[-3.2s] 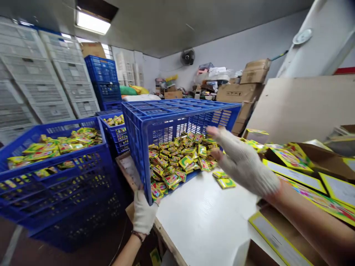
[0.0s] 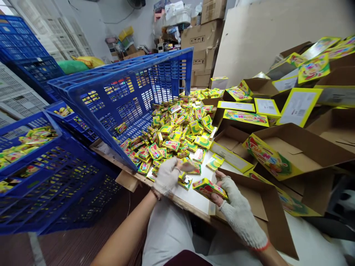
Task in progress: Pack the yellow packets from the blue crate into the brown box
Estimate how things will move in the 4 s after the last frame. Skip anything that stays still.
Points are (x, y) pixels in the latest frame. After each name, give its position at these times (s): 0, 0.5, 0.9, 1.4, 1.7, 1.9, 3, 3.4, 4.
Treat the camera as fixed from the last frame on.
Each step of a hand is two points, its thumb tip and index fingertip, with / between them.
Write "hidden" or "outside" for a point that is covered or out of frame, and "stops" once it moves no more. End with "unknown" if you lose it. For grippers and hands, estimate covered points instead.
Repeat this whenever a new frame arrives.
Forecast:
brown cardboard box: (258, 211) (258, 211) (258, 211) (258, 211) (258, 211) (258, 211) hidden hidden (247, 204)
stack of yellow packets: (211, 189) (203, 199) (203, 185) (206, 194) (204, 194) (210, 195) (253, 200) (254, 201) (230, 195)
left hand: (181, 164)/(182, 168) (174, 147)/(177, 142) (197, 170)/(197, 175) (153, 171)/(160, 166) (171, 186)/(178, 182) (177, 188)/(182, 184) unknown
right hand: (211, 192)/(213, 189) (205, 201)/(201, 190) (205, 189)/(208, 182) (210, 188)/(198, 186) (209, 193)/(197, 184) unknown

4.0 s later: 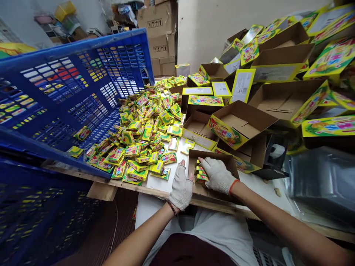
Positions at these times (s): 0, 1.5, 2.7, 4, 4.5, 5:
stack of yellow packets: (202, 173) (202, 192) (201, 188) stops
stack of yellow packets: hidden hidden (200, 154) (222, 195) stops
stack of yellow packets: hidden hidden hidden hidden (179, 172) (181, 157)
left hand: (190, 173)/(184, 161) (185, 176)/(189, 170) (192, 167)/(191, 163) (186, 192)/(194, 181) (177, 178)/(175, 162) (174, 153)/(172, 152)
right hand: (206, 183)/(199, 158) (189, 179)/(197, 187) (203, 157)/(195, 153) (214, 185)/(214, 185) (190, 165)/(186, 160) unknown

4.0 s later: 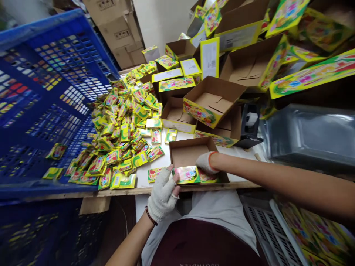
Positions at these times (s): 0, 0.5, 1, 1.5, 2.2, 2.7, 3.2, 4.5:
stack of yellow packets: hidden (163, 165) (159, 153) (152, 135) (149, 153) (143, 161) (156, 165) (151, 176)
left hand: (172, 184)/(176, 172) (162, 172)/(157, 158) (156, 148)/(155, 147) (153, 166)/(147, 160) (142, 166)/(137, 161) (136, 154)/(141, 155) unknown
right hand: (200, 168)/(199, 168) (169, 156)/(166, 153) unknown

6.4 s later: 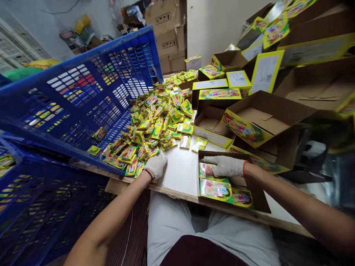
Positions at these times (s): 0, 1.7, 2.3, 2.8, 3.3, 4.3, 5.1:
brown cardboard box: (230, 181) (233, 183) (237, 185) (226, 181) stops
stack of yellow packets: hidden hidden hidden (155, 163) (176, 164) (169, 178) (172, 180)
left hand: (166, 166)/(167, 163) (223, 173)/(220, 174) (209, 172)/(210, 161) (158, 173)/(158, 159) (145, 153)/(145, 146) (158, 176)/(163, 163) (168, 168)/(168, 170)

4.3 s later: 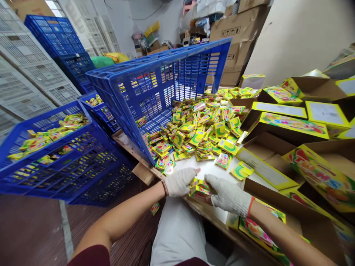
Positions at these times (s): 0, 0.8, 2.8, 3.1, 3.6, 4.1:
brown cardboard box: (286, 229) (286, 229) (286, 229) (294, 237) (291, 235) (287, 237)
stack of yellow packets: (201, 189) (204, 193) (276, 180) (302, 205) (277, 200) (257, 193)
left hand: (189, 182)/(196, 171) (200, 179)/(199, 180) (241, 200)/(239, 203) (289, 242)/(275, 221) (285, 249)/(275, 222) (287, 252)/(275, 222)
right hand: (211, 196)/(207, 189) (209, 202)/(202, 187) (272, 192)/(251, 158) (305, 214)/(276, 178) (282, 210)/(255, 188) (252, 187)/(258, 193)

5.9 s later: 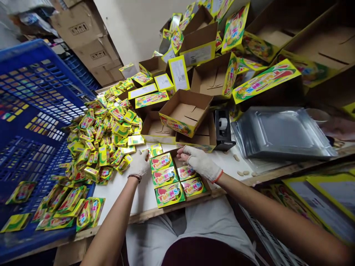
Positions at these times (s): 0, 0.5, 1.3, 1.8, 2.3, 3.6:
small bunch of yellow packets: (145, 153) (144, 152) (141, 151) (164, 151) (179, 161) hidden
right hand: (179, 155)/(178, 154) (174, 155)/(173, 157) (174, 153)/(174, 156) (171, 144)/(169, 142) (181, 156)/(176, 154) (177, 161)/(177, 160)

